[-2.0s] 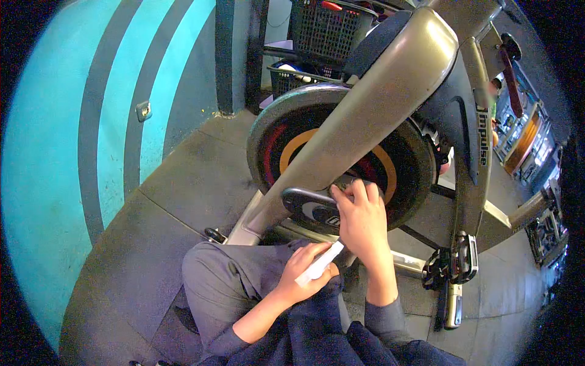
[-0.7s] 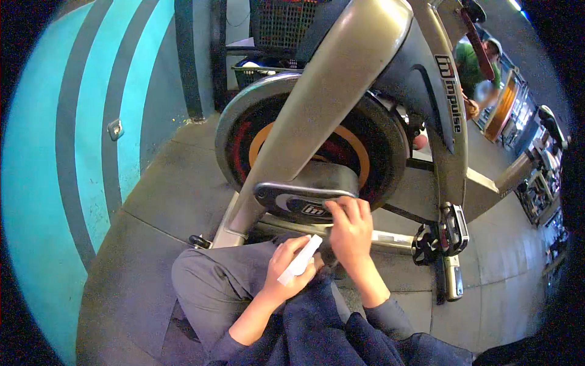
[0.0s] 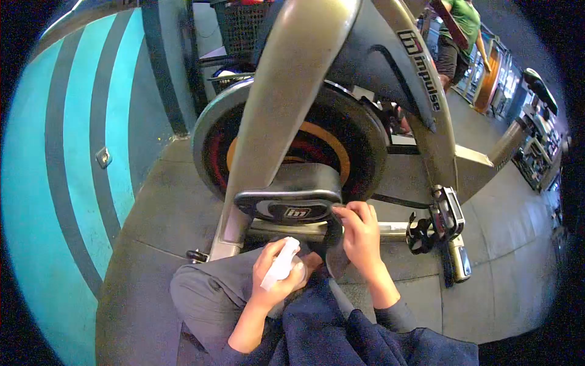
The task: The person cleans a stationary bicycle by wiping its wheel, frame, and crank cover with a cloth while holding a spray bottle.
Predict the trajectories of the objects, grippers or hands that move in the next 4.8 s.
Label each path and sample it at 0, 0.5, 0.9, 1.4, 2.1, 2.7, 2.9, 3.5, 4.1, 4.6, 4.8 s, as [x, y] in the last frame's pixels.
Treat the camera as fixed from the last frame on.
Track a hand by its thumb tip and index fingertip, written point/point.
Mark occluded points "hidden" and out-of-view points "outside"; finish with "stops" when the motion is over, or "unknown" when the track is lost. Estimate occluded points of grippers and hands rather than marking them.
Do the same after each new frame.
clear spray bottle with white nozzle: [283, 265] [317, 276] [328, 289] [313, 286] [285, 282] [269, 293] [276, 293] [284, 300] [285, 314] [286, 297] [288, 272]
gray cleaning cloth: [336, 247] [364, 246] [358, 267] [352, 278] [355, 248] [353, 250] [317, 241] [333, 269] [325, 285] [361, 271] [381, 250]
left hand: [298, 265]/[286, 239] [328, 275]/[333, 257] [338, 295]/[353, 275] [325, 293]/[340, 272] [294, 290]/[305, 261] [279, 303]/[295, 277] [287, 295]/[296, 257] [294, 307]/[308, 270] [296, 329]/[315, 294] [299, 299]/[307, 265] [301, 265]/[296, 228]
right hand: [346, 223]/[338, 210] [372, 233]/[366, 226] [359, 249]/[352, 242] [357, 264]/[356, 250] [393, 226]/[391, 216] [401, 180]/[411, 172] [352, 243]/[364, 231] [344, 262]/[352, 253] [341, 280]/[343, 251] [377, 266]/[360, 247] [398, 244]/[384, 227]

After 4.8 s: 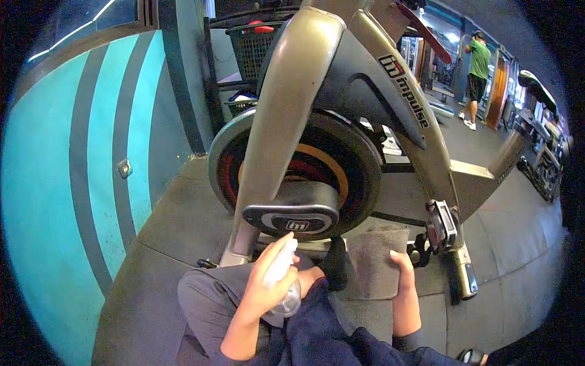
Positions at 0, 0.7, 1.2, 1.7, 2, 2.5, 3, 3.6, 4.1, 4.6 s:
clear spray bottle with white nozzle: [282, 274] [293, 256] [277, 253] [278, 258] [284, 258] [292, 262] [292, 264] [288, 263] stops
gray cleaning cloth: [375, 263] [370, 193] [319, 175] [319, 188] [323, 190] [324, 198] [312, 191] [320, 209] [316, 197] [311, 202]
left hand: [294, 269]/[292, 236] [304, 249]/[294, 226] [289, 252]/[277, 228] [289, 256]/[279, 234] [292, 257]/[286, 236] [302, 263]/[301, 244] [302, 266]/[301, 248] [297, 265]/[296, 247] stops
right hand: [390, 256]/[379, 241] [330, 226]/[345, 205] [293, 200]/[289, 182] [295, 221]/[293, 195] [290, 198]/[290, 181] [312, 227]/[315, 198] [307, 198]/[310, 180] [302, 209]/[295, 191] [286, 205]/[287, 193] [277, 205]/[282, 183]

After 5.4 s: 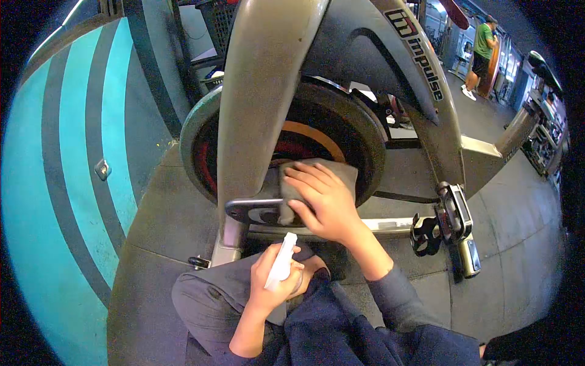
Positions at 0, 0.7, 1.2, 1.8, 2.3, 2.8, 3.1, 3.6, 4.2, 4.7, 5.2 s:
clear spray bottle with white nozzle: [283, 265] [282, 265] [284, 265] [283, 266] [280, 268] [272, 275] [278, 280] [287, 279] [280, 279] [274, 278] [293, 271]
gray cleaning cloth: [318, 186] [322, 226] [326, 212] [322, 219] [313, 244] [293, 241] [314, 239] [318, 212] [319, 185] [318, 211] [355, 247]
left hand: [296, 267]/[291, 247] [295, 266]/[291, 247] [294, 265]/[293, 247] [297, 267]/[292, 249] [292, 268]/[288, 249] [283, 272]/[279, 254] [293, 277]/[288, 259] [299, 275]/[294, 261] [294, 279]/[290, 260] [289, 276]/[283, 261] [306, 269]/[296, 251]
right hand: [295, 201]/[291, 174] [334, 220]/[341, 196] [336, 205]/[334, 183] [343, 200]/[341, 180] [319, 213]/[299, 213] [301, 211]/[281, 210] [326, 205]/[303, 201] [322, 210]/[337, 179] [258, 207]/[270, 167] [313, 239]/[311, 211] [381, 223]/[360, 220]

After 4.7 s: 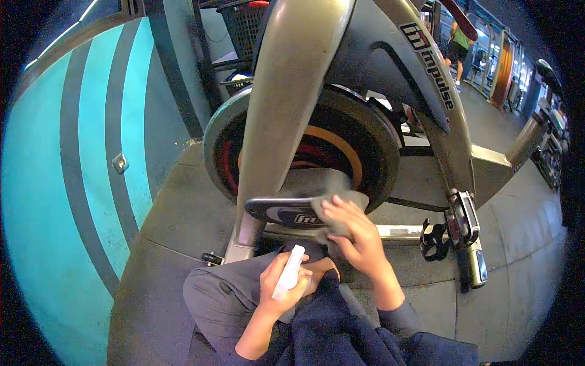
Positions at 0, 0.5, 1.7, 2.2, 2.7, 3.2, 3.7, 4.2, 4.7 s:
clear spray bottle with white nozzle: [290, 274] [309, 268] [310, 263] [315, 267] [307, 263] [307, 264] [314, 263] [306, 259] [308, 265]
gray cleaning cloth: [336, 210] [368, 249] [329, 236] [342, 232] [361, 223] [335, 233] [346, 231] [344, 225] [336, 235]
left hand: [304, 272]/[300, 258] [321, 266]/[313, 249] [321, 261]/[318, 247] [322, 264]/[320, 248] [319, 262]/[313, 244] [318, 264]/[312, 245] [326, 263]/[317, 246] [314, 258]/[306, 236] [318, 264]/[310, 243]
right hand: [330, 237]/[330, 209] [394, 227]/[374, 223] [353, 221]/[338, 212] [359, 211]/[348, 203] [380, 203]/[369, 196] [356, 214]/[339, 207] [366, 212]/[356, 202] [366, 220]/[350, 209] [360, 217]/[337, 209]

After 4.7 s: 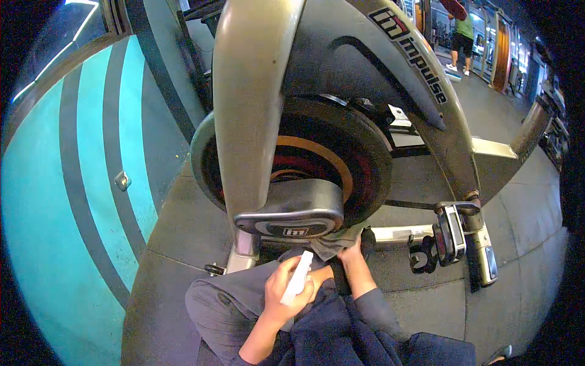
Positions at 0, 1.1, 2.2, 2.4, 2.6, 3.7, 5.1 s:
clear spray bottle with white nozzle: [297, 278] [294, 269] [290, 262] [289, 269] [281, 270] [285, 271] [289, 275]
gray cleaning cloth: [336, 241] [349, 243] [378, 210] [357, 155] [352, 156] [347, 171] [334, 172]
left hand: [307, 277]/[298, 257] [303, 270]/[293, 244] [299, 265]/[281, 225] [297, 274]/[282, 236] [292, 271]/[274, 236] [294, 275]/[279, 238] [297, 277]/[286, 243]
right hand: [359, 221]/[336, 214] [371, 230]/[372, 228] [376, 216]/[396, 177] [339, 168]/[336, 147] [333, 167]/[325, 151] [352, 176]/[345, 157] [292, 169]/[285, 155]

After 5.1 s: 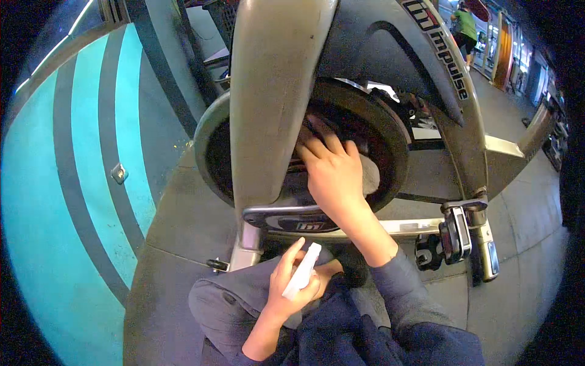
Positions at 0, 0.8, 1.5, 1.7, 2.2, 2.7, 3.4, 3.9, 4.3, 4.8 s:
clear spray bottle with white nozzle: [303, 273] [299, 276] [306, 278] [309, 280] [307, 277] [304, 279] [305, 282] [306, 287] stops
gray cleaning cloth: [352, 165] [348, 167] [350, 168] [345, 165] [342, 152] [345, 163] [342, 169] [350, 160] [341, 165] [356, 160]
left hand: [311, 275]/[299, 239] [309, 276]/[297, 241] [314, 277]/[302, 245] [318, 278]/[306, 246] [316, 277]/[304, 244] [313, 278]/[300, 245] [313, 279]/[303, 247] [315, 282]/[305, 253] stops
right hand: [308, 160]/[300, 145] [297, 168]/[292, 150] [302, 170]/[293, 156] [296, 171]/[290, 160] [346, 177]/[331, 147] [309, 171]/[293, 151] [299, 178]/[289, 165] [347, 181]/[342, 152] [291, 162]/[289, 152] [355, 178]/[354, 148]

